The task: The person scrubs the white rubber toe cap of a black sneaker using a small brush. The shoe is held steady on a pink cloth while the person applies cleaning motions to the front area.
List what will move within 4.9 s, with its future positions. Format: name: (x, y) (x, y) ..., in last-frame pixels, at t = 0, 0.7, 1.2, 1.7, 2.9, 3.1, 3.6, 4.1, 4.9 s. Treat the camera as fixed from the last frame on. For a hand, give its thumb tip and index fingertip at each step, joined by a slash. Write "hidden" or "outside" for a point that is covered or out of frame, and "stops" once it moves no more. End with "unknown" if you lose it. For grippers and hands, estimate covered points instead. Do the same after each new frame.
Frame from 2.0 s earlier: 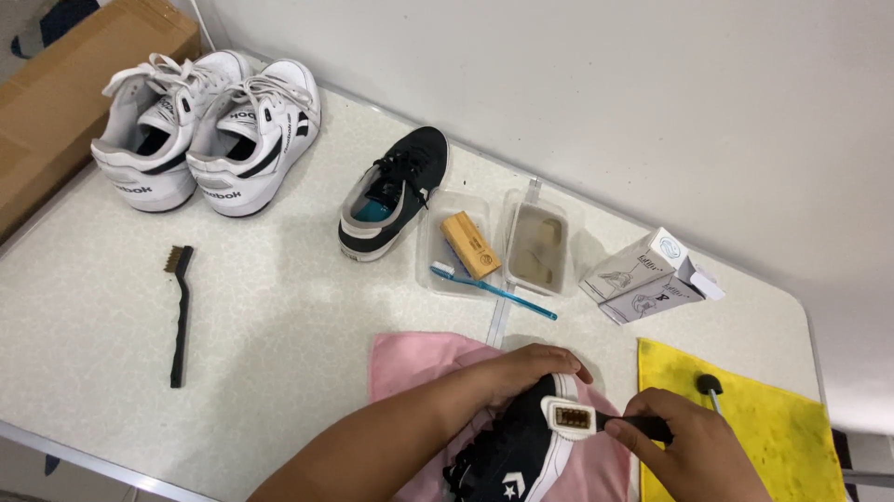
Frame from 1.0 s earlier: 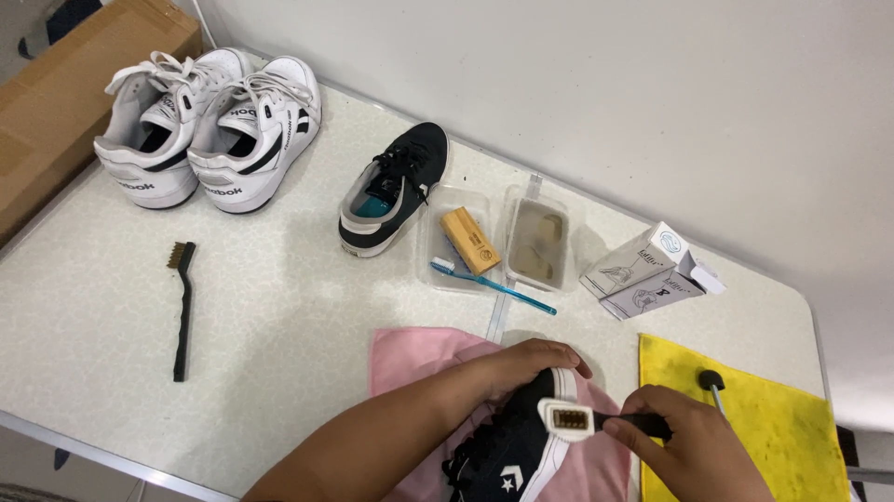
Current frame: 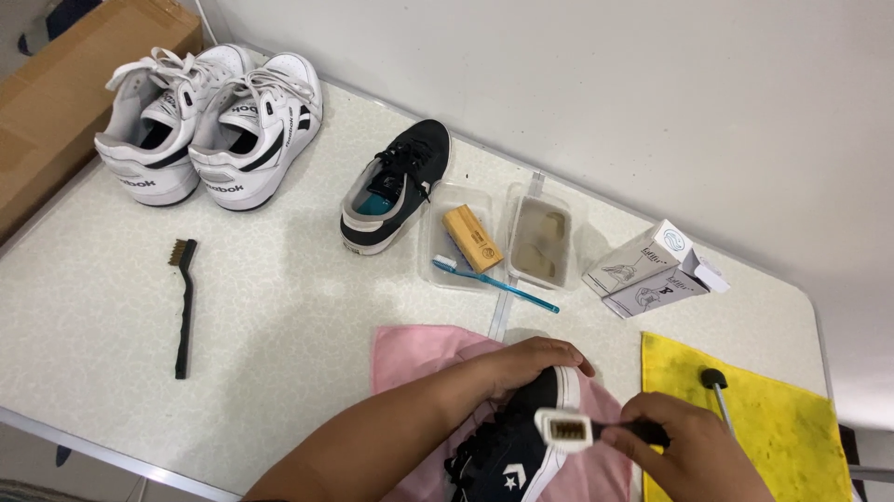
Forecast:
white-headed suede brush with black handle: (595, 431) (612, 421) (604, 426) stops
right hand: (605, 437)/(619, 438) (620, 427)/(636, 430) (614, 431)/(631, 436) (614, 430)/(632, 436) (611, 432)/(630, 436) (616, 428)/(633, 430) (616, 440)/(632, 445) (617, 431)/(634, 439) (618, 431)/(634, 439)

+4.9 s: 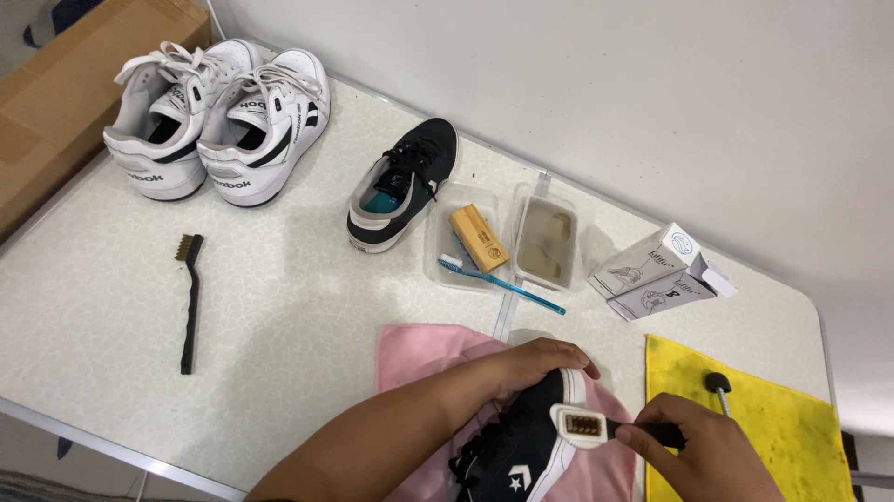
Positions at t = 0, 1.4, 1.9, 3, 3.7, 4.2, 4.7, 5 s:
right hand: (622, 433)/(637, 441) (630, 429)/(642, 430) (626, 431)/(637, 428) (619, 426)/(629, 426) (623, 428)/(637, 434) (627, 424)/(642, 429) (628, 421)/(640, 424) (629, 422)/(639, 421)

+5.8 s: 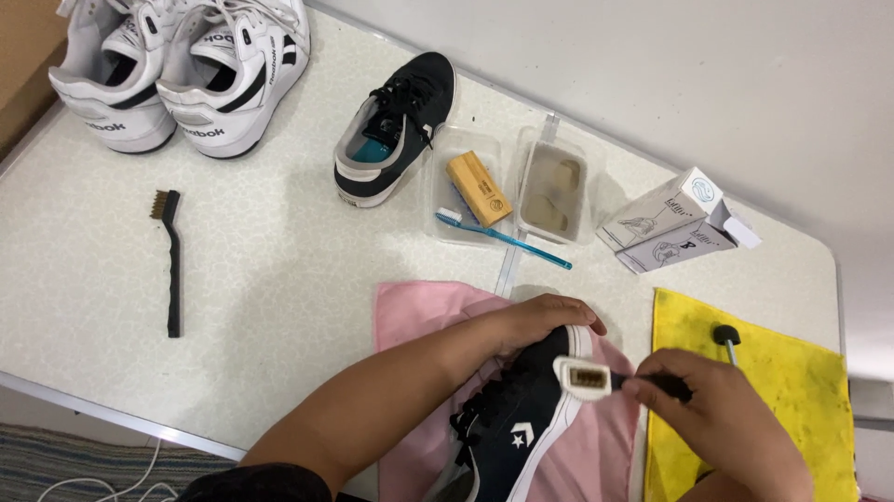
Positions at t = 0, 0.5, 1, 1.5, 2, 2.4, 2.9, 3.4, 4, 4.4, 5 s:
white-headed suede brush with black handle: (616, 381) (634, 345) (602, 317) (588, 381) (592, 359) (590, 367) (597, 371) (602, 365) (613, 360) (608, 373) (611, 364)
right hand: (628, 385)/(639, 399) (603, 395)/(632, 363) (588, 334)/(623, 345) (601, 379)/(611, 384) (608, 362)/(631, 366) (620, 373)/(624, 380) (622, 398)/(625, 388) (626, 385)/(632, 384) (633, 382)/(640, 375) (627, 390)/(634, 388) (634, 383)/(638, 378)

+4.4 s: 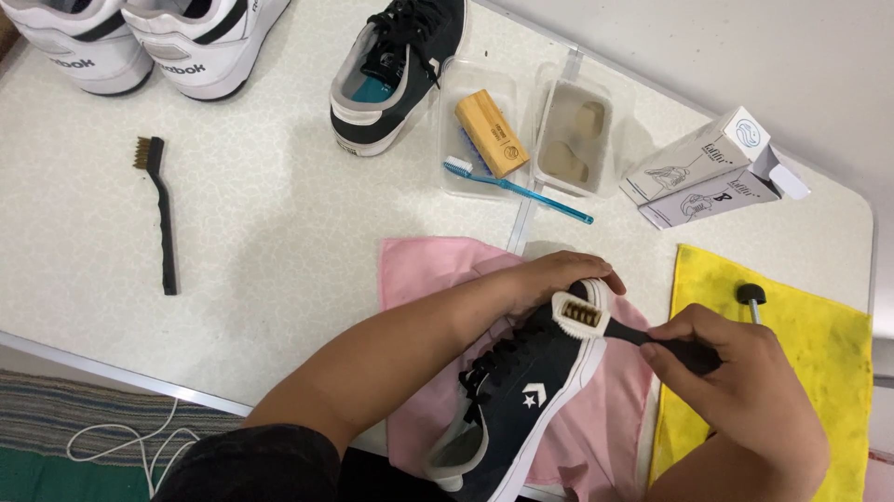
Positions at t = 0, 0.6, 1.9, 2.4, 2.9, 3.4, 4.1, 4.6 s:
white-headed suede brush with black handle: (629, 335) (632, 326) (654, 329) (654, 330) (657, 326) (645, 335) (661, 325) (650, 350)
black Converse sneaker: (521, 388) (521, 389) (534, 394) stops
right hand: (649, 353)/(656, 351) (656, 345)/(660, 340) (672, 347)/(682, 346) (669, 350)/(679, 347) (673, 342)/(680, 339) (661, 355)/(672, 351) (679, 344)/(687, 340) (671, 366)/(676, 365)

